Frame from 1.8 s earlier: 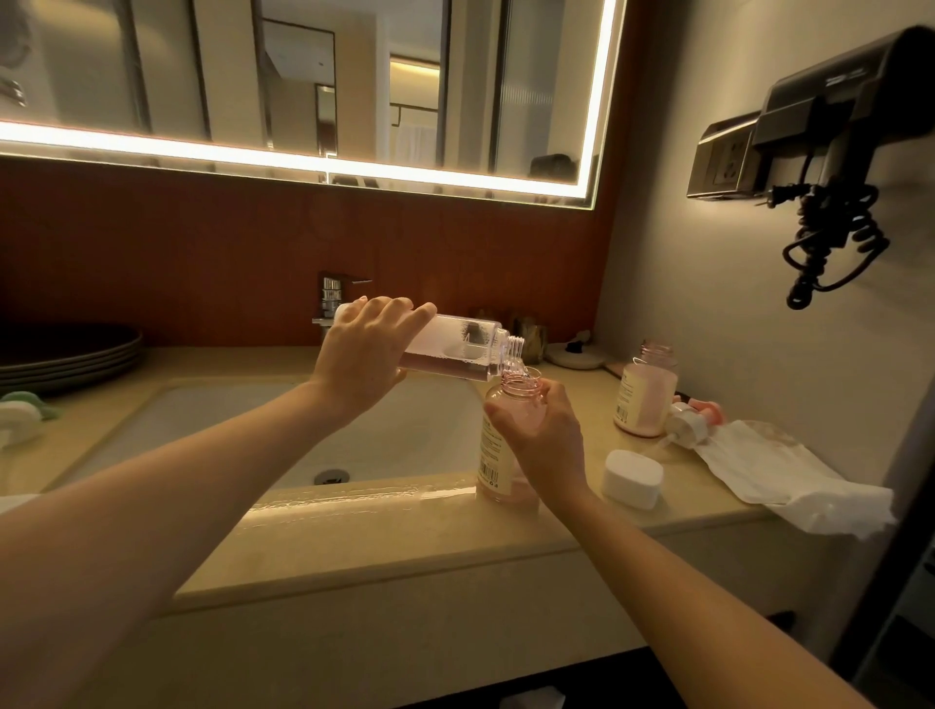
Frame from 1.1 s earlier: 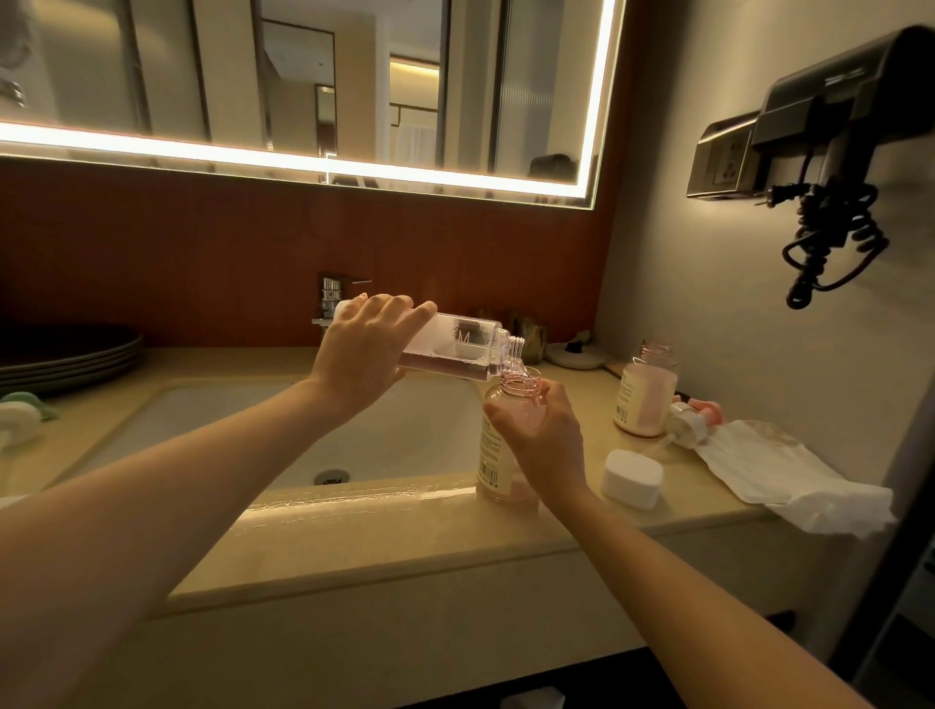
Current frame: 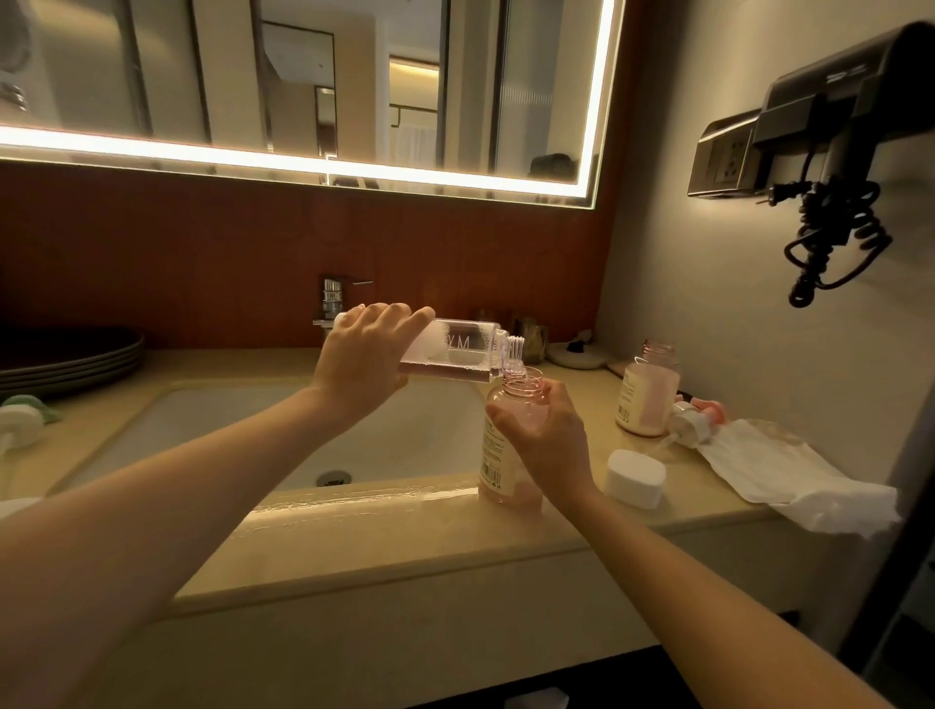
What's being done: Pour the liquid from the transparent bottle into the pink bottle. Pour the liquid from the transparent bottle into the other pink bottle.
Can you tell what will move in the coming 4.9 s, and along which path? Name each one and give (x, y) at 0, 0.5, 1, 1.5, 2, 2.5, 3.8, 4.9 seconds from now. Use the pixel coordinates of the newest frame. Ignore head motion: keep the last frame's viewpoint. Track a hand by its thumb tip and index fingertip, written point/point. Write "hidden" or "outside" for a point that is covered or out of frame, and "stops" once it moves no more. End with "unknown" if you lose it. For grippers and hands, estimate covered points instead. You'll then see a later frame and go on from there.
clear square bottle with lettering: (431, 346) (454, 392) (465, 394) (482, 393) (481, 392) (459, 381) (459, 355) (465, 335)
pink bottle: (513, 441) (551, 420) (560, 388) (576, 366) stops
pink bottle: (647, 390) (647, 390) (647, 390) (644, 388) (646, 385) (586, 381) (544, 422) (546, 421)
left hand: (399, 380)/(422, 317) (452, 426)/(440, 364) (473, 430)/(448, 377) (488, 427)/(464, 375) (483, 429)/(463, 377) (460, 421)/(439, 366) (439, 390)/(444, 331) (434, 363)/(458, 309)
right hand: (489, 405)/(526, 382) (530, 386)/(563, 370) (541, 357)/(578, 352) (620, 371)/(688, 353) (622, 374)/(677, 343) (559, 375)/(609, 332) (514, 415)/(572, 375) (513, 416)/(573, 372)

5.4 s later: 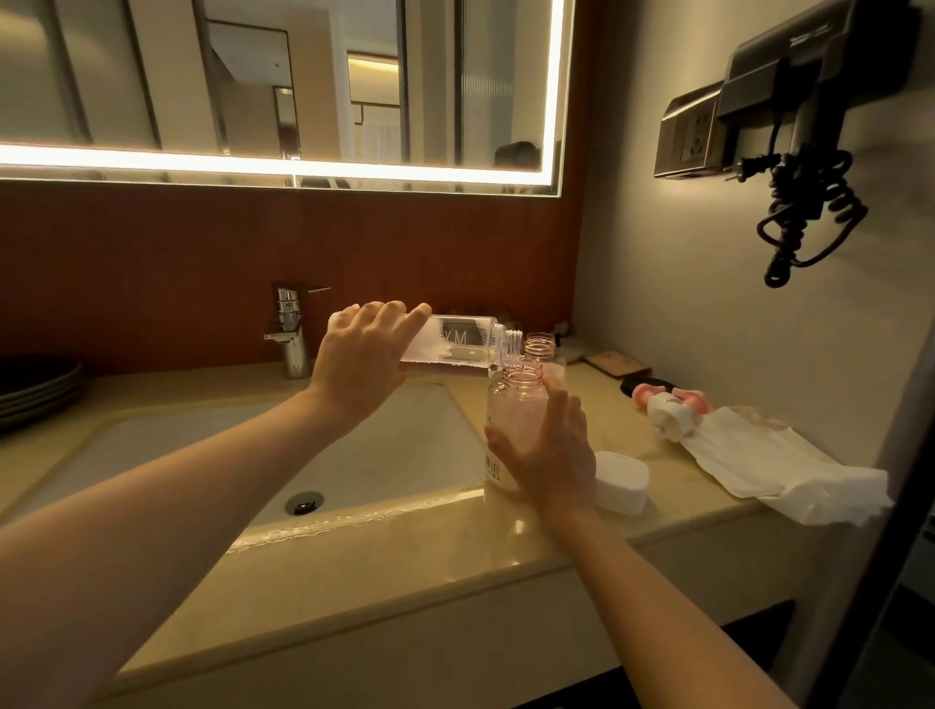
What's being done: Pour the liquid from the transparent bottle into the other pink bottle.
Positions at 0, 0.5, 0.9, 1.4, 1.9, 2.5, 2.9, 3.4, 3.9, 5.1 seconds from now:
left hand: (398, 370)/(418, 310) (408, 369)/(419, 307) (407, 363)/(418, 305) (412, 365)/(421, 304) (409, 359)/(421, 304) (394, 354)/(420, 302) (398, 354)/(421, 303) (398, 354)/(421, 301) (398, 354)/(422, 302) (392, 347)/(424, 295)

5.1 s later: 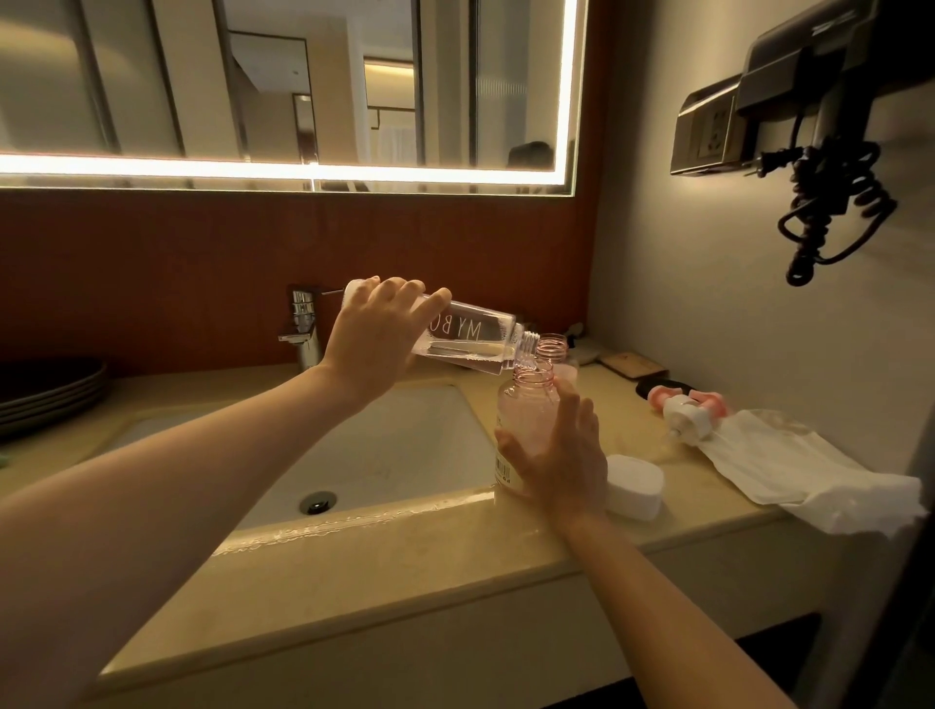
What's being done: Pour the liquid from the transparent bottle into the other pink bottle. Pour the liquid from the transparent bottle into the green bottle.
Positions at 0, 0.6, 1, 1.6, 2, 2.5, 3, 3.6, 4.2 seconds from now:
clear square bottle with lettering: (441, 325) (445, 316) (448, 311) (456, 293) (439, 338) (506, 388) (545, 387) (551, 397) (551, 397)
pink bottle: (527, 431) (527, 432) (528, 433) (529, 433) (534, 430) (568, 414) (609, 399) (595, 404) hidden
left hand: (402, 348)/(433, 296) (399, 339)/(438, 287) (405, 333)/(444, 280) (416, 310)/(462, 267) (410, 355)/(434, 302) (531, 418)/(495, 370) (572, 418)/(529, 374) (476, 388)/(440, 368) (2, 495)/outside
right hand: (495, 428)/(556, 379) (494, 426)/(557, 377) (497, 428)/(555, 379) (496, 425)/(557, 377) (499, 429)/(557, 372) (541, 413)/(587, 374) (582, 394)/(632, 356) (572, 352)/(596, 337) (120, 409)/(160, 380)

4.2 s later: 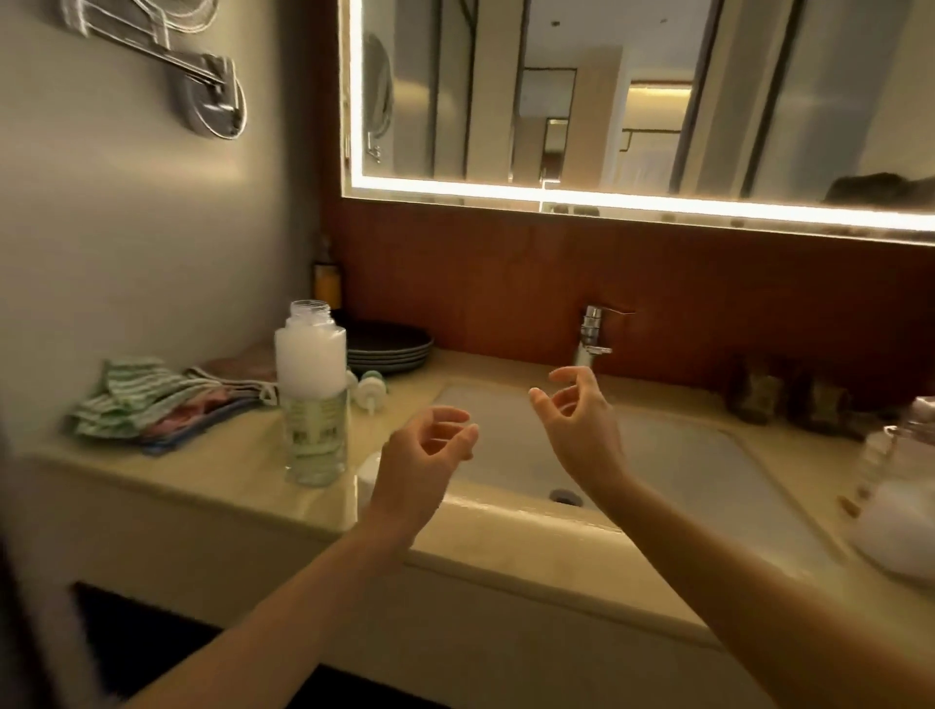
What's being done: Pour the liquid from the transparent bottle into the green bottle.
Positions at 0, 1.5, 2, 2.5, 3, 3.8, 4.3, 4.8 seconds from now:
clear bottle with white foam: (313, 395) (365, 351) (394, 351) (395, 341) (402, 338) stops
green bottle: hidden (305, 384) (327, 402) stops
left hand: (474, 425)/(469, 413) (334, 376)/(284, 343) (357, 392)/(302, 361) stops
right hand: (529, 384)/(547, 368) (349, 358)/(394, 313) (384, 379)/(400, 320) (393, 363)/(394, 306) (398, 358)/(391, 299) (397, 355)/(383, 301) stops

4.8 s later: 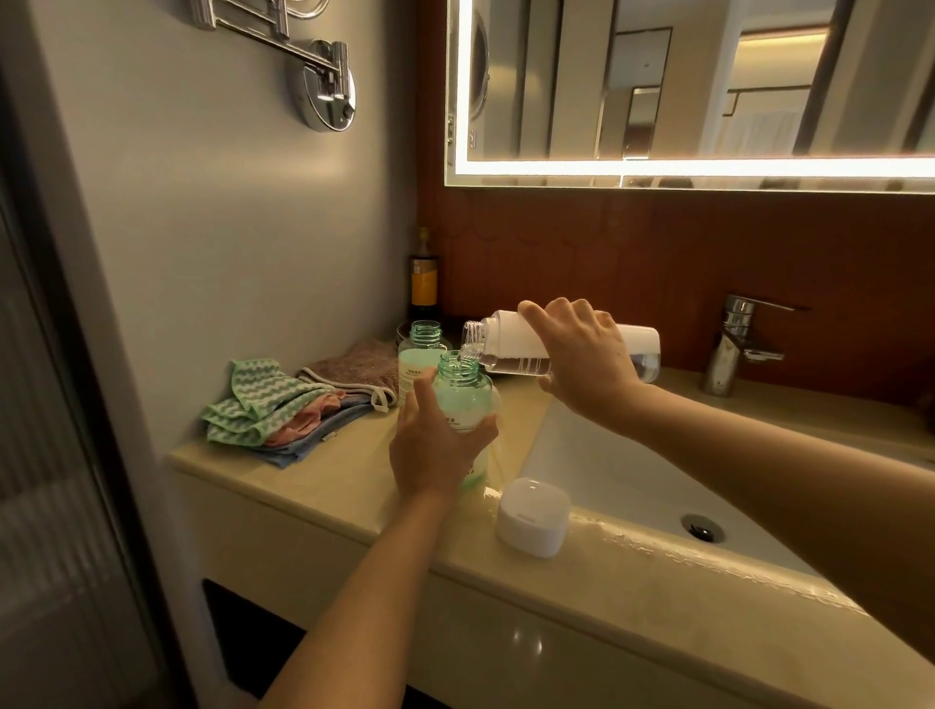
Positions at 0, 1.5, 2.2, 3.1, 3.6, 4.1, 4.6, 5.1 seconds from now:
clear bottle with white foam: (562, 346) (561, 340) (561, 340) (562, 338) (562, 337) (563, 340) (559, 354) (535, 376)
green bottle: (462, 417) (462, 418) (462, 419) (462, 417) (462, 418) (462, 418) (460, 419) (369, 395)
left hand: (496, 411)/(430, 369) (495, 411)/(430, 370) (496, 411)/(429, 371) (494, 410)/(429, 372) (494, 412)/(429, 372) (494, 410)/(429, 372) (494, 411)/(430, 370) (407, 386)/(340, 340)
right hand: (538, 365)/(524, 302) (543, 360)/(521, 300) (543, 357)/(521, 298) (544, 357)/(522, 300) (544, 356)/(522, 300) (545, 357)/(521, 299) (535, 365)/(525, 305) (509, 399)/(533, 340)

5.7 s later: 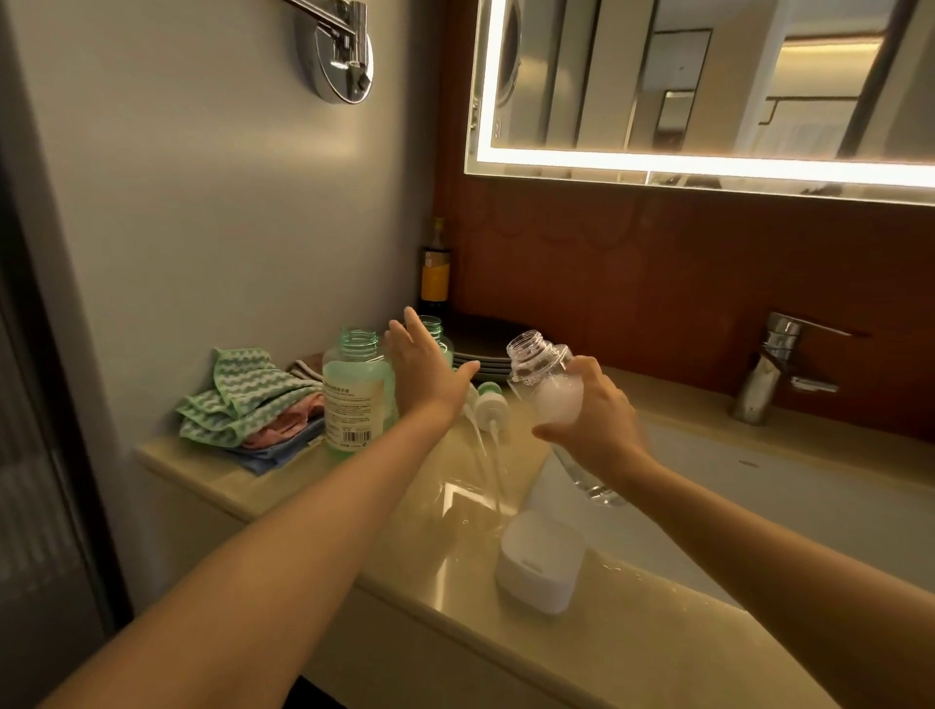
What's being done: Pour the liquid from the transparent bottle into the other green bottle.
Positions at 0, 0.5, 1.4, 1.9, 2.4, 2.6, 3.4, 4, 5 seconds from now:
clear bottle with white foam: (564, 409) (575, 413) (577, 374) (579, 362) (580, 355) (581, 353) (581, 349) stops
green bottle: (434, 365) (449, 391) (451, 443) stops
left hand: (474, 359)/(403, 307) (477, 384)/(427, 335) (485, 438)/(426, 377) stops
right hand: (530, 424)/(563, 366) (542, 431)/(574, 370) (546, 390)/(542, 312) (557, 370)/(537, 304) (555, 366)/(534, 300) (556, 365)/(534, 298) (557, 363)/(533, 298) stops

